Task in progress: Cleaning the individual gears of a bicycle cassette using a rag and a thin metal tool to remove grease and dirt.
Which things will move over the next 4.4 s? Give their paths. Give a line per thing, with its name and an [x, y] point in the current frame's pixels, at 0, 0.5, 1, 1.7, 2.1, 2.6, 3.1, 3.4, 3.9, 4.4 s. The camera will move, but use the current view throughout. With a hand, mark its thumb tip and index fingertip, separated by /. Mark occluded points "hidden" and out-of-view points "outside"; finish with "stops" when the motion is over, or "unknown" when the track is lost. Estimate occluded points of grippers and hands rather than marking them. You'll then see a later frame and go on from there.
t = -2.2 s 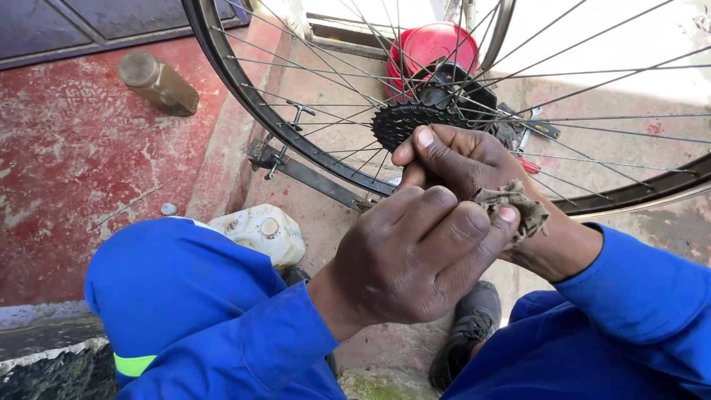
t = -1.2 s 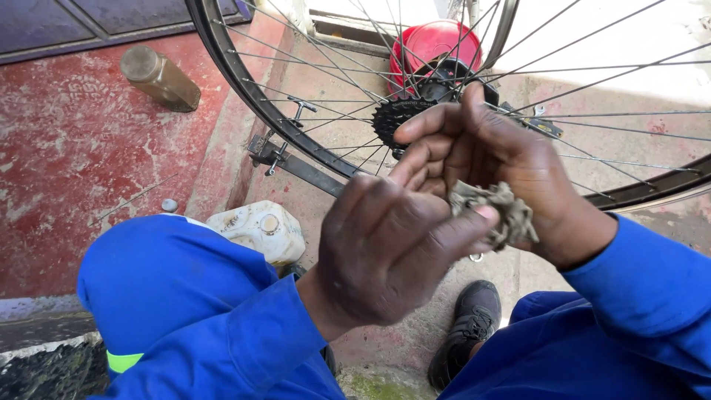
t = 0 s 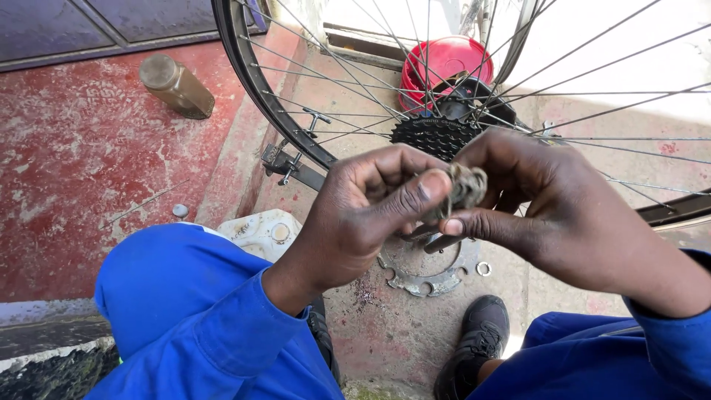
dirty grey rag: [464, 187] [474, 176] [524, 177] [488, 125] [491, 132] [495, 134] [496, 136] [499, 132] [471, 202] [484, 166]
left hand: [435, 190]/[450, 184] [387, 117]/[398, 129] [462, 129]/[446, 164] [432, 126]/[429, 104] [418, 114]/[443, 102] [433, 140]/[429, 123] [438, 164]/[422, 129] [424, 141]/[424, 121] [479, 233]/[476, 214] [438, 162]/[439, 144]
right hand: [451, 235]/[454, 200] [544, 207]/[541, 200] [580, 163]/[577, 186] [571, 152]/[556, 135] [546, 163]/[541, 184] [560, 167]/[545, 165] [571, 141]/[566, 112] [541, 173]/[558, 158] [496, 318]/[453, 229] [494, 246]/[516, 170]

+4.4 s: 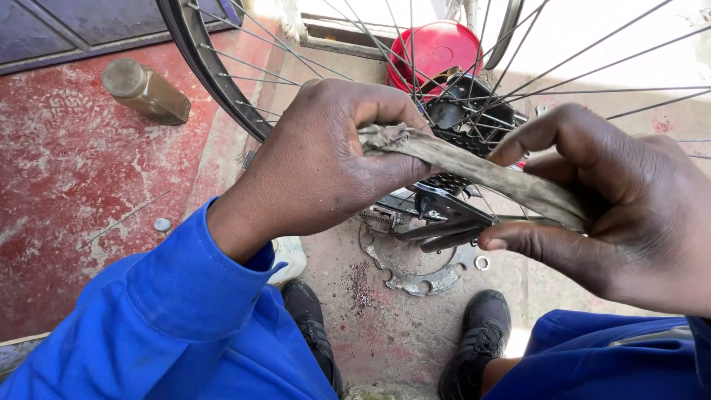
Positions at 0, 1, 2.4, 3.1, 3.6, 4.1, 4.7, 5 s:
dirty grey rag: [472, 169] [449, 141] [438, 137] [378, 134] [403, 123] [391, 127] [357, 111] [356, 130]
spoked bicycle wheel with black cassette: [450, 147] [450, 147] [450, 147] [421, 158] [436, 164] [431, 162] [444, 156] [433, 158]
left hand: [421, 168]/[421, 147] [391, 133]/[400, 113] [385, 129]/[381, 120] [351, 130]/[361, 122] [292, 94]/[308, 82] [374, 131]/[359, 122] [319, 81]/[312, 74] [336, 107]/[327, 103]
right hand: [487, 253]/[507, 170] [517, 174]/[523, 161] [512, 166]/[518, 167] [511, 189]/[524, 195] [519, 175]/[548, 204] [522, 208]/[543, 229] [520, 220]/[535, 222] [532, 231]/[546, 247]

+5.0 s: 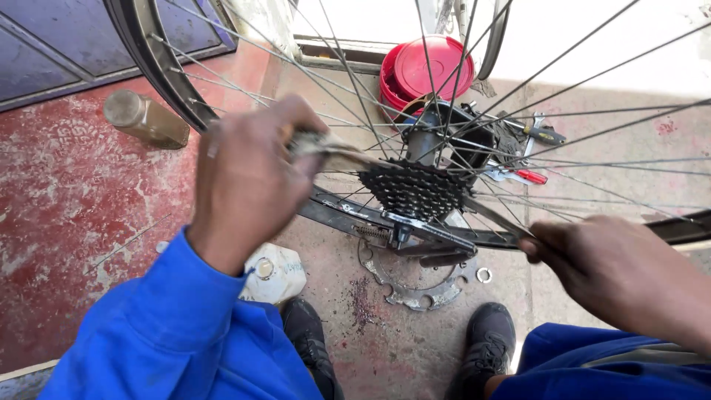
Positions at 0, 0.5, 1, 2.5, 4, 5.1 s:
dirty grey rag: [344, 154] [342, 154] [343, 156] [379, 158] [354, 152] [388, 164]
left hand: [321, 135]/[311, 132] [326, 134]/[317, 137] [318, 142]/[320, 140] [345, 170]/[354, 153] [349, 144]/[321, 154] [360, 169]/[353, 171]
right hand: [529, 249]/[546, 264] [482, 254]/[492, 278] [491, 240]/[492, 273] [490, 252]/[493, 281] [475, 265]/[490, 293] [473, 260]/[483, 291]

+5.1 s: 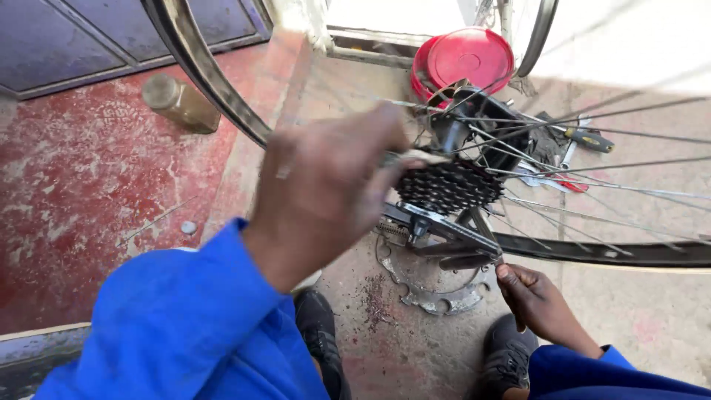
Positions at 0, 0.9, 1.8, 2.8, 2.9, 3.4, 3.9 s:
dirty grey rag: [420, 158] [357, 118] [411, 145] [486, 234] [382, 117] [400, 126] [398, 129]
spoked bicycle wheel with black cassette: [447, 182] [432, 182] [443, 180] [449, 186] [436, 181] stops
left hand: [393, 154]/[387, 152] [308, 49]/[288, 67] [416, 115]/[404, 112] [447, 126]/[435, 119] [380, 63]/[349, 47] [401, 73]/[385, 69] [391, 91]/[380, 78]

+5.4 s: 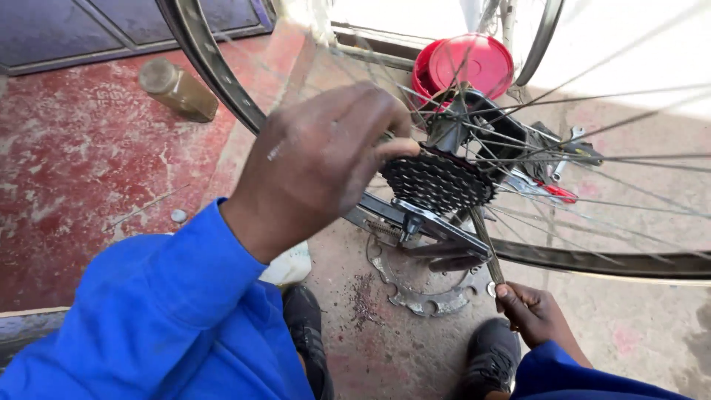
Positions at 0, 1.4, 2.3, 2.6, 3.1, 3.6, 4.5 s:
dirty grey rag: [484, 239] [493, 268] [460, 229] [467, 236] [414, 265] [468, 309] [475, 164]
spoked bicycle wheel with black cassette: [438, 178] [456, 175] stops
left hand: [415, 137]/[390, 131] [464, 270]/[444, 255] [416, 204]/[398, 201] [392, 236]/[386, 214] [445, 290]/[455, 282] [453, 334]/[445, 302] [429, 145]/[413, 133]
right hand: [501, 289]/[498, 313] [556, 300]/[575, 305] [539, 297]/[553, 298] [556, 252]/[578, 286] [498, 345]/[480, 277] [502, 352]/[523, 327] [538, 205]/[543, 199]

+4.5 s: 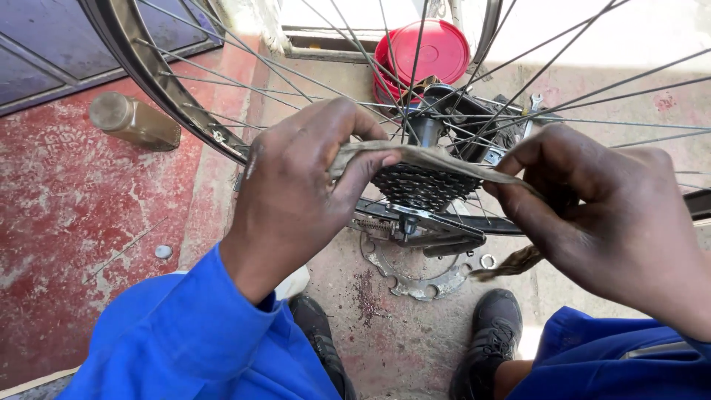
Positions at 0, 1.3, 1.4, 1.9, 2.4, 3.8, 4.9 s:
dirty grey rag: [439, 161] [415, 157] [418, 157] [391, 154] [395, 153] [356, 127] [356, 133]
left hand: [390, 150]/[371, 141] [387, 160]/[368, 157] [379, 147]/[361, 155] [397, 159]/[362, 160] [372, 153]/[337, 155] [301, 69]/[256, 99] [245, 54]/[206, 97]
right hand: [507, 192]/[510, 185] [511, 204]/[524, 215] [503, 207]/[511, 217] [495, 215]/[510, 227] [494, 217]/[514, 233] [499, 198]/[506, 215] [498, 181]/[525, 211]

